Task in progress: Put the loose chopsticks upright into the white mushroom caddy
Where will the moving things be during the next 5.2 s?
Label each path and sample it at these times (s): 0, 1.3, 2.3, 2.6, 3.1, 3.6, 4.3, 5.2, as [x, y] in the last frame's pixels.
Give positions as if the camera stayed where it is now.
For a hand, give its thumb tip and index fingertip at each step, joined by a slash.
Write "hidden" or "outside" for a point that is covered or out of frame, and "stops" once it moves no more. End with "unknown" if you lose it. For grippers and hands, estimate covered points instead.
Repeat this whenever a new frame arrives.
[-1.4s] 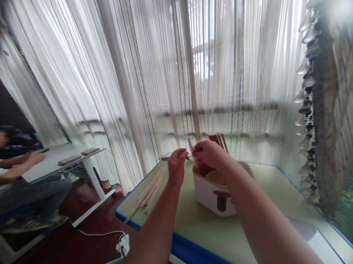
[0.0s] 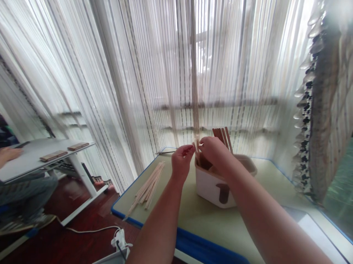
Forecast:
light wooden chopsticks: hidden hidden [146, 184] [146, 185] [150, 186] [148, 181] [148, 176] [142, 164]
left hand: [194, 148]/[192, 146] [169, 158]/[163, 151] [146, 187]/[146, 184] [145, 186]/[144, 186] [149, 185]/[145, 187] [146, 185]/[145, 187] [145, 183]/[146, 182] [138, 164]/[142, 162]
right hand: [199, 146]/[201, 146] [190, 144]/[186, 140] [160, 185]/[158, 181] [160, 184]/[159, 181] [160, 186]/[159, 182] [156, 192]/[153, 185] [161, 177]/[155, 165] [159, 177]/[163, 178]

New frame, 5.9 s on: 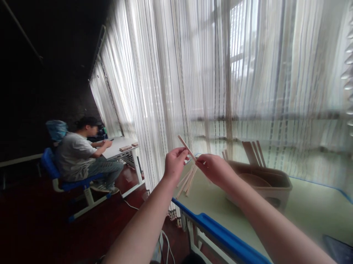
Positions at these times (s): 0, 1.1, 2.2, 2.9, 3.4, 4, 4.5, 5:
light wooden chopsticks: [190, 153] [224, 158] [229, 165] [227, 161] stops
light wooden chopsticks: hidden hidden hidden hidden [187, 178] [186, 178] [184, 177] [188, 170]
left hand: [188, 150]/[188, 149] [221, 144]/[219, 143] [227, 154]/[224, 154] [200, 160]/[197, 159] [186, 177]/[185, 176] [185, 177]/[184, 175] [182, 176]/[183, 177] [185, 173]/[186, 173]
right hand: [198, 162]/[198, 165] [230, 164]/[230, 164] [229, 158]/[228, 156] [219, 151]/[217, 149] [194, 183]/[192, 178] [194, 185]/[191, 180] [193, 185]/[191, 181] [196, 178]/[195, 175]

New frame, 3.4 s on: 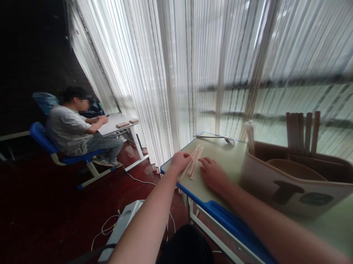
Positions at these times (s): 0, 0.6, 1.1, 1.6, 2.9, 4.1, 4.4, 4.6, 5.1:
light wooden chopsticks: [191, 158] [190, 158] [188, 157] [195, 150] [199, 153] [246, 121] [262, 124] [254, 138] [255, 144]
left hand: [191, 157]/[190, 156] [189, 157]/[188, 155] [186, 156]/[187, 157] [191, 154]/[192, 153] [182, 149]/[182, 147] [237, 90]/[232, 89] [270, 88]/[260, 90] [259, 114]/[252, 114] [250, 130]/[245, 129]
right hand: [202, 166]/[198, 159] [201, 167]/[197, 161] [201, 167]/[197, 162] [204, 159]/[202, 156] [205, 156]/[204, 159] [249, 132]/[245, 134] [259, 133]/[256, 135] [255, 140]/[252, 139] [254, 133]/[252, 137]

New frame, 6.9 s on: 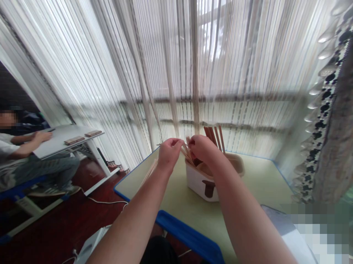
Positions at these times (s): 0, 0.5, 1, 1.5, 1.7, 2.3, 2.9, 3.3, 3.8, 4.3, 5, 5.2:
light wooden chopsticks: hidden hidden hidden hidden hidden [147, 173] [148, 162] [149, 159] [160, 136] [174, 132] [177, 144] [180, 146]
left hand: [182, 140]/[182, 141] [188, 149]/[189, 147] [190, 148]/[190, 148] [170, 161]/[167, 154] [150, 171]/[148, 168] [144, 175]/[144, 176] [147, 165]/[149, 164] [147, 163]/[150, 161] [160, 144]/[162, 142] [179, 144]/[180, 143] [179, 140]/[180, 137] [182, 145]/[181, 141]
right hand: [190, 147]/[191, 149] [188, 147]/[190, 149] [193, 145]/[192, 142] [179, 143]/[175, 137] [157, 154]/[152, 147] [146, 189]/[142, 185] [151, 177]/[151, 179] [154, 175]/[153, 176] [172, 163]/[175, 154] [189, 159]/[188, 155] [187, 164]/[188, 164] [187, 165]/[188, 165]

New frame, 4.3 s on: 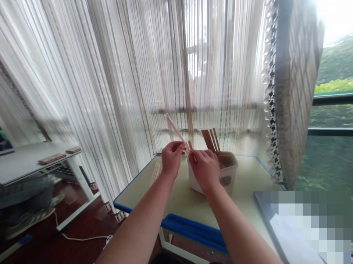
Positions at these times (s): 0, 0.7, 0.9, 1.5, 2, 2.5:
light wooden chopsticks: [179, 134] [180, 145] [183, 147] [185, 151] stops
left hand: [185, 143]/[183, 144] [183, 141]/[182, 139] [185, 145]/[183, 143] [187, 150]/[188, 149] stops
right hand: [193, 155]/[191, 153] [191, 160]/[191, 161] [191, 161]/[191, 162] [194, 161]/[194, 159] [192, 162]/[192, 163] [193, 161]/[193, 164]

